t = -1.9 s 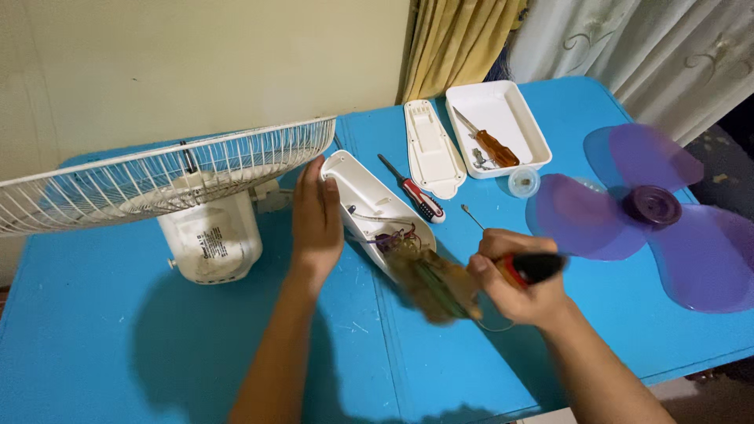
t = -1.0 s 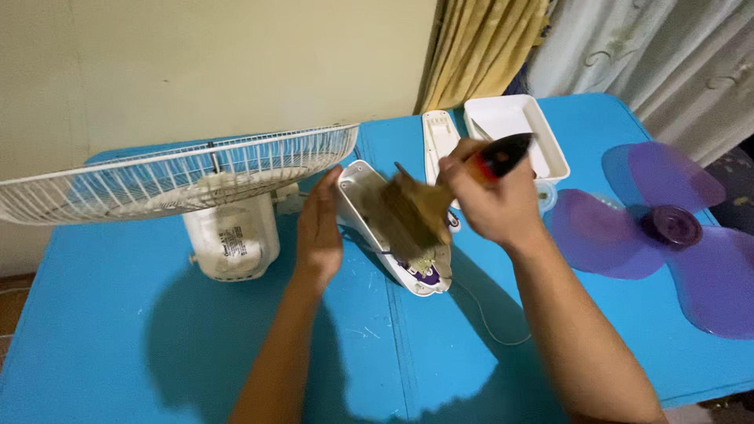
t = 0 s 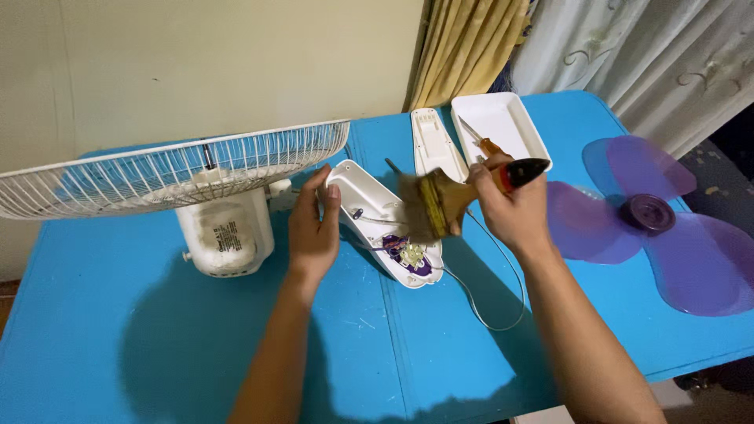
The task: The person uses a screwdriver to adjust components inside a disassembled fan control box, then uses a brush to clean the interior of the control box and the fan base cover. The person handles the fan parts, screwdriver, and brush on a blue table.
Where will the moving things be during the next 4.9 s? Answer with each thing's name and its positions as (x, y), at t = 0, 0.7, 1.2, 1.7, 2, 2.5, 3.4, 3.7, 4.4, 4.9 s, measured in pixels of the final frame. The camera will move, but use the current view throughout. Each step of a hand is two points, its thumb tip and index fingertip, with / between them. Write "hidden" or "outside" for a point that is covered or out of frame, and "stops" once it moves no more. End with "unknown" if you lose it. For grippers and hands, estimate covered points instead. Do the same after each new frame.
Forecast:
wide paintbrush with wooden handle: (459, 197) (484, 254) (489, 278) (525, 207) (522, 214) (515, 227) (509, 239) stops
white fan control box with wiring: (383, 226) (383, 225) (381, 225) (382, 226) (383, 227) (385, 227) (369, 211) (371, 212) (364, 220) (365, 223)
left hand: (334, 189)/(327, 169) (333, 188)/(326, 167) (335, 188)/(325, 166) (341, 194)/(325, 166) (339, 194)/(323, 165) (339, 198)/(323, 166) (339, 203)/(321, 170) (325, 202)/(323, 171) (339, 244)/(312, 181) (337, 236)/(315, 184)
right hand: (475, 168)/(480, 177) (502, 244)/(503, 252) (504, 258)/(509, 273) (561, 195)/(556, 201) (576, 209)/(560, 214) (570, 245)/(577, 251) (357, 277)/(367, 247) (374, 259)/(361, 235) (368, 224)/(366, 220) (362, 237)/(357, 229)

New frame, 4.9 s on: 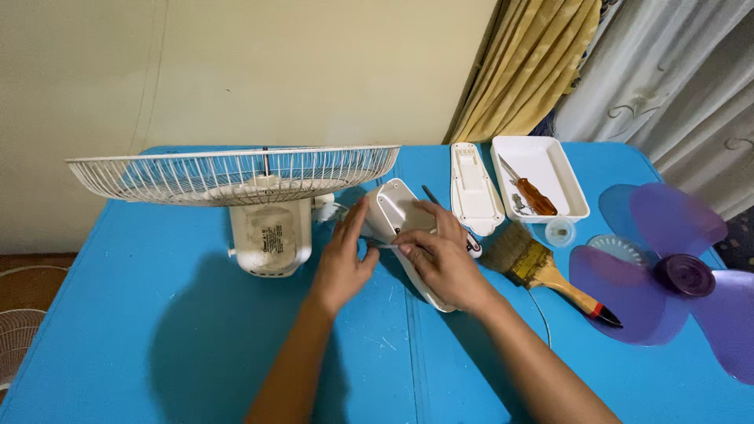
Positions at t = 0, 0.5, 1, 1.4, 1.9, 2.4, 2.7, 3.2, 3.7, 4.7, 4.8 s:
white fan control box with wiring: (405, 239) (403, 241) (402, 244) (396, 251) (401, 270) (404, 255) (410, 253) (413, 249) stops
left hand: (375, 249)/(363, 197) (369, 245)/(362, 190) (364, 227)/(368, 195) (360, 214)/(368, 199) (353, 211)/(363, 190) (357, 234)/(371, 190) (360, 213)/(368, 192) (359, 207)/(366, 190) (364, 205)/(371, 189) (385, 211)/(376, 188) (387, 210)/(378, 187)
right hand: (403, 252)/(397, 244) (400, 251)/(394, 245) (402, 238)/(401, 225) (382, 237)/(392, 208) (372, 222)/(372, 199) (383, 216)/(387, 193) (412, 217)/(408, 206) (416, 216)/(415, 213) (405, 219)/(406, 187) (393, 211)/(389, 201) (395, 212)/(392, 202)

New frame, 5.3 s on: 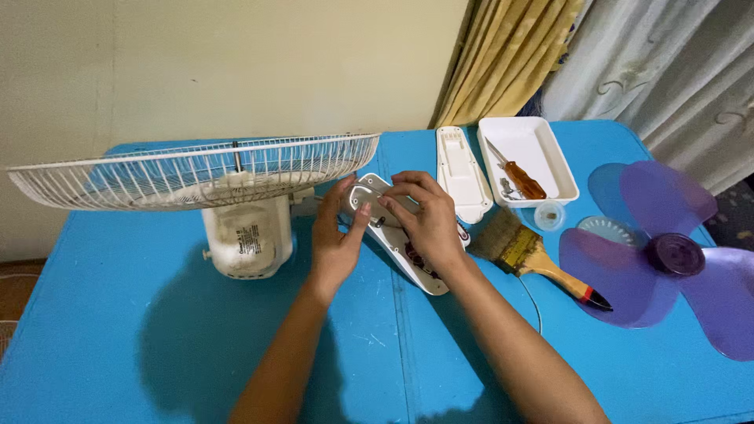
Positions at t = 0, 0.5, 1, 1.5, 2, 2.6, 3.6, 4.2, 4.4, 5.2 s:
white fan control box with wiring: (397, 237) (415, 234) (410, 244) (395, 257) (396, 261) (411, 262) (404, 268) (394, 270) stops
white plastic base cover plate: (462, 174) (462, 174) (462, 174) (462, 173) (459, 175) (460, 176) (456, 180) (451, 181) (451, 181) (476, 149)
left hand: (368, 206)/(353, 178) (367, 207)/(347, 181) (365, 227)/(339, 197) (359, 255)/(325, 212) (366, 262)/(327, 222) (386, 271)/(361, 238) (401, 264)/(397, 238) (407, 262)/(411, 237) (405, 261)/(408, 234) (429, 243)/(412, 200)
right hand: (384, 203)/(386, 193) (460, 186)/(466, 182) (470, 201)/(480, 203) (472, 196)/(482, 197) (479, 194)/(484, 194) (465, 187)/(479, 192) (468, 192)/(475, 193) (437, 197)/(472, 195) (435, 198)/(469, 196) (481, 160)/(480, 162)

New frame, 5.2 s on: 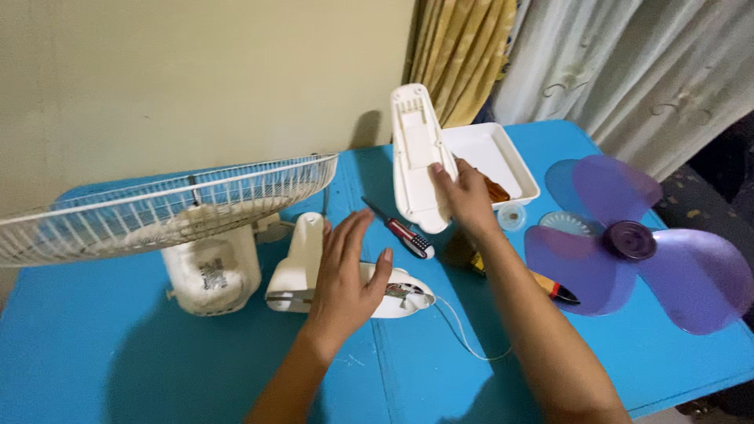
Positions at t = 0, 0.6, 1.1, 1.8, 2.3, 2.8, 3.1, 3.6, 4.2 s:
wide paintbrush with wooden handle: (481, 261) (481, 261) (512, 247) (513, 196) (539, 197) hidden hidden hidden hidden
white plastic base cover plate: (422, 159) (413, 185) (403, 175) (395, 170) (393, 174) (400, 179) (400, 180) (396, 195) (401, 179)
left hand: (389, 253)/(368, 213) (392, 195)/(411, 191) (375, 190)/(396, 183) (367, 185)/(389, 178) (367, 186)/(388, 181) (376, 197)/(382, 174) (377, 195)/(383, 178) (385, 196)/(385, 179) (375, 190)/(380, 172)
right hand: (436, 167)/(436, 168) (486, 231)/(486, 221) (507, 270)/(518, 255) (499, 215)/(486, 217) (517, 200)/(513, 184) (535, 188)/(549, 144) (563, 199)/(558, 155) (506, 208)/(505, 173) (550, 198)/(553, 159)

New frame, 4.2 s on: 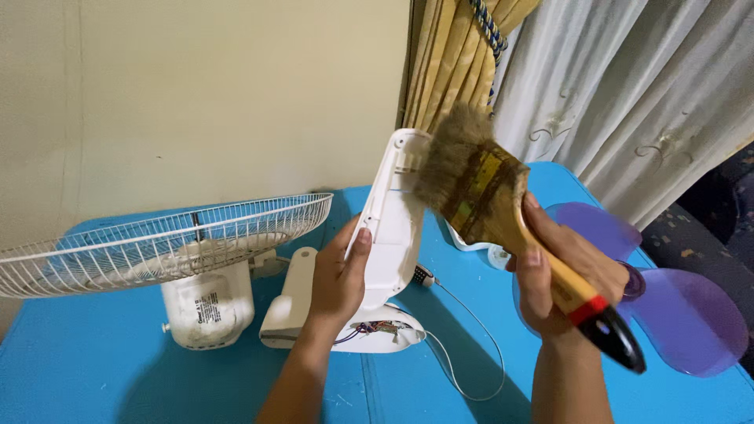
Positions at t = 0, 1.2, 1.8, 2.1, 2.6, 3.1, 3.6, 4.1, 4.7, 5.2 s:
wide paintbrush with wooden handle: (509, 224) (469, 249) (459, 243) (457, 286) (493, 259) (510, 263) (534, 265) (539, 266) (546, 276) (550, 261)
white plastic base cover plate: (391, 219) (373, 214) (359, 201) (342, 193) (359, 197) (382, 212) (400, 223) (403, 225) (414, 235) (394, 215)
left hand: (366, 229)/(373, 212) (348, 225)/(354, 205) (338, 220)/(348, 198) (323, 223)/(321, 194) (332, 226)/(341, 202) (354, 241)/(353, 218) (366, 250)/(372, 229) (370, 251)/(375, 230) (382, 259)/(391, 238) (361, 240)/(360, 218)
right hand: (524, 240)/(525, 204) (479, 260)/(475, 227) (468, 263)/(460, 228) (458, 284)/(444, 263) (516, 261)/(494, 239) (545, 264)/(517, 243) (573, 258)/(541, 248) (578, 255)/(552, 244) (586, 256)/(571, 251) (571, 252)/(553, 237)

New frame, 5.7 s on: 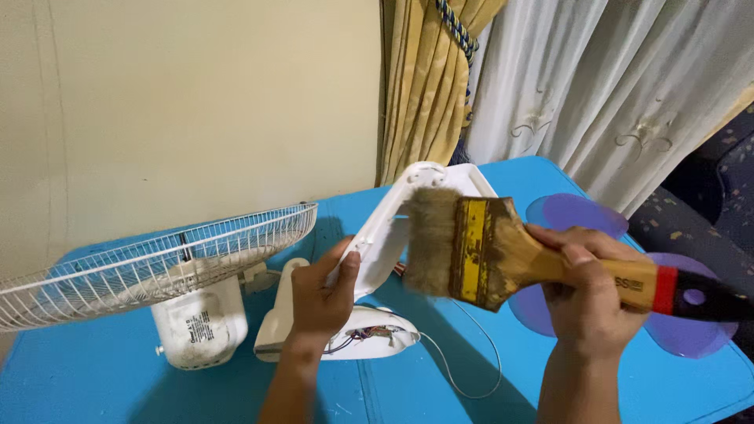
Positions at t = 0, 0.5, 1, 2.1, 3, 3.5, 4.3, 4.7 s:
wide paintbrush with wooden handle: (533, 259) (521, 266) (534, 266) (570, 270) (521, 261) (524, 248) (441, 288) (441, 295)
white plastic base cover plate: (388, 231) (389, 239) (400, 249) (394, 244) (383, 230) (384, 233) (341, 197) (327, 193)
left hand: (354, 256)/(356, 239) (360, 259)/(361, 242) (367, 267)/(370, 250) (356, 264)/(359, 249) (354, 252)/(352, 238) (359, 258)/(358, 242) (323, 239)/(342, 231) (314, 238)/(327, 216)
right hand: (573, 250)/(540, 240) (564, 249)/(543, 245) (588, 231)/(566, 235) (623, 259)/(597, 253) (556, 244)/(531, 240) (568, 232)/(537, 233) (446, 278)/(436, 276) (441, 286)/(434, 292)

